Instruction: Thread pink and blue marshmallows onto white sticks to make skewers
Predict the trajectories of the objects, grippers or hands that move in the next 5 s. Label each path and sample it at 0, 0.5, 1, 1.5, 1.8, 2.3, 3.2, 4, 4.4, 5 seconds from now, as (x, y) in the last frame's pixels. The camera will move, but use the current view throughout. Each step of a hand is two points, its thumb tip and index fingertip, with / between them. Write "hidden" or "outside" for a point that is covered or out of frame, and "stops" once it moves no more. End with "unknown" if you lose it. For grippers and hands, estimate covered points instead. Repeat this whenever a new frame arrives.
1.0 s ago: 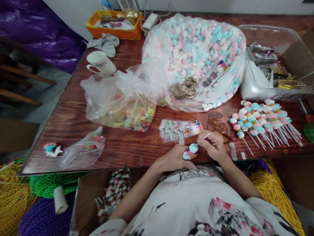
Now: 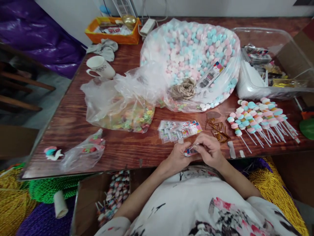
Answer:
marshmallow skewer in printed wrapper: (190, 151) (187, 150) (186, 142) (185, 146) (188, 152) (181, 156) (185, 161) (193, 160) (188, 145) (198, 142)
left hand: (200, 157)/(193, 157) (189, 146)/(190, 147) (184, 139)/(184, 146) (184, 141)/(185, 146) (190, 142)/(189, 149) (190, 141)/(189, 146) unknown
right hand: (195, 147)/(196, 150) (196, 138)/(196, 141) (190, 139)/(190, 141) (188, 141)/(188, 143) (192, 141)/(189, 143) (192, 137)/(187, 132) (191, 160)/(191, 160) (202, 155)/(202, 157) (218, 136)/(214, 136) (206, 138)/(204, 141)

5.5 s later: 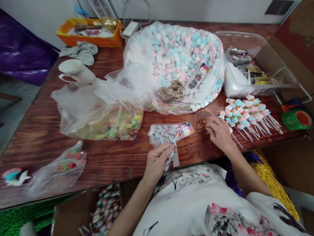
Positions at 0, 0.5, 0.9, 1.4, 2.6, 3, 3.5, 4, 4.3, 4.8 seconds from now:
marshmallow skewer in printed wrapper: (170, 155) (172, 149) (177, 146) hidden (178, 152) (180, 165) (164, 178) (162, 154) (175, 130) (146, 175)
gold twist tie: hidden (198, 129) (204, 129) (205, 131) (181, 147) hidden hidden hidden hidden hidden
left hand: (171, 148)/(174, 148) (174, 149)/(176, 147) (178, 147)/(181, 145) unknown
right hand: (207, 127)/(205, 129) (202, 125)/(199, 128) (205, 127)/(204, 127) (205, 129)/(204, 131) (183, 152)/(186, 151) (185, 161)/(187, 162) (187, 173)/(182, 176) (183, 156)/(182, 161) (177, 149)/(178, 155) (147, 175)/(150, 178)

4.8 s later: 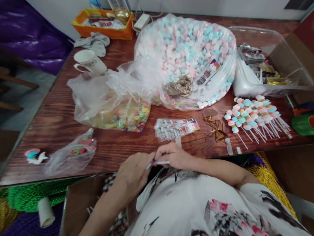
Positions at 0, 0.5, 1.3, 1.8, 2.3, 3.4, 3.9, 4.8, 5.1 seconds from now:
pastel marshmallow skewer: (232, 125) (232, 125) (235, 121) (233, 113) (236, 117) (226, 128) (212, 131) (211, 138) (209, 137)
clear printed candy wrapper: hidden (179, 125) (179, 125) (179, 125) (183, 128) (190, 127) (192, 129) (199, 138) (199, 138)
left hand: (153, 164)/(161, 155) (143, 175)/(146, 164) (180, 131)/(183, 131) (183, 134)/(185, 132) (185, 135)/(187, 135) (186, 131)/(188, 132) (186, 133)/(187, 135) (189, 141)/(194, 141) (189, 141)/(192, 141)
right hand: (152, 165)/(155, 168) (206, 133)/(201, 132) (251, 136)/(250, 130) (243, 110)/(240, 111) (245, 118)/(244, 117) (254, 124)/(250, 126) (235, 126)/(234, 127) (232, 135)/(229, 135) (232, 134)/(230, 134)

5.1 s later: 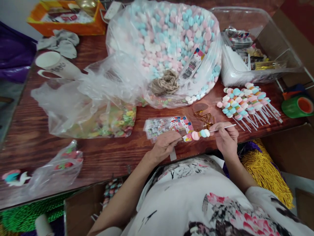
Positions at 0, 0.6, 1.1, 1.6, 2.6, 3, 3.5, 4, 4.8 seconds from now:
pastel marshmallow skewer: (199, 135) (193, 140) (191, 140) (190, 138) (188, 136) (186, 141) (186, 145) (187, 143) (186, 147)
clear printed candy wrapper: (187, 138) (181, 143) (184, 143) (185, 142) (176, 141) (175, 146) (174, 148) (180, 148) (182, 151)
left hand: (179, 141)/(183, 140) (192, 154)/(190, 148) (195, 150)/(188, 146) (190, 146)/(188, 141) (175, 142)/(174, 145) (187, 159)/(179, 154) (185, 166)/(181, 156) (191, 158)/(185, 152) (197, 160)/(186, 152)
right hand: (221, 130)/(219, 129) (215, 133)/(214, 133) (203, 131)/(204, 136) (196, 131)/(198, 136) (204, 127)/(205, 130) (203, 135)/(202, 135) (205, 141)/(202, 142) (201, 133)/(201, 133) (195, 143)/(194, 144)

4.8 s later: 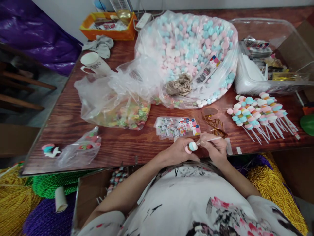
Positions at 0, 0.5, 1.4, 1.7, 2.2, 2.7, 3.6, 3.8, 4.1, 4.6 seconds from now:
pastel marshmallow skewer: (192, 147) (191, 142) (190, 148) (192, 150) (190, 146) (189, 150) (186, 139) (172, 148) (166, 143) (164, 141)
clear printed candy wrapper: (187, 150) (184, 144) (183, 151) (184, 153) (183, 147) (180, 154) (162, 132) (141, 145) (136, 132) (135, 129)
left hand: (201, 161)/(191, 153) (187, 148)/(185, 144) (195, 162)/(186, 155) (194, 165)/(187, 157) (179, 151)/(187, 140) (186, 163)/(182, 159) (179, 160)/(175, 159) (160, 148)/(162, 138) (140, 121)/(149, 136) (155, 129)/(161, 140)
right hand: (202, 144)/(201, 145) (206, 137)/(206, 136) (212, 143)/(205, 145) (210, 149)/(203, 151) (203, 146)/(204, 148) (204, 145)/(200, 146) (203, 146)/(201, 147) (195, 152)/(190, 151) (185, 151)/(187, 158) (184, 148)/(180, 150)

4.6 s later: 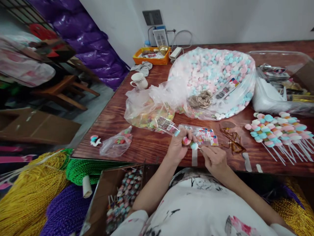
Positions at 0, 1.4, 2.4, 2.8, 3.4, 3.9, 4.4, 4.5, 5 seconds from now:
pastel marshmallow skewer: (188, 142) (189, 131) (188, 130) (184, 126) (177, 120) (200, 140) (202, 152) (204, 152) (197, 156)
clear printed candy wrapper: (170, 128) (171, 117) (172, 118) (176, 121) (176, 118) (200, 140) (202, 155) (204, 156) (196, 158)
left hand: (186, 129)/(187, 140) (179, 113)/(182, 124) (184, 116)/(183, 125) (190, 124)/(188, 131) (195, 126)/(200, 135) (202, 145)/(202, 144) (204, 137)/(206, 138) (205, 142)/(205, 146) (205, 146)/(205, 150)
right hand: (204, 153)/(199, 154) (200, 140)/(201, 146) (198, 138)/(196, 142) (192, 134)/(194, 139) (193, 136)/(195, 144) (209, 141)/(208, 147) (206, 141)/(208, 147) (206, 142)/(206, 147) (208, 140)/(205, 139)

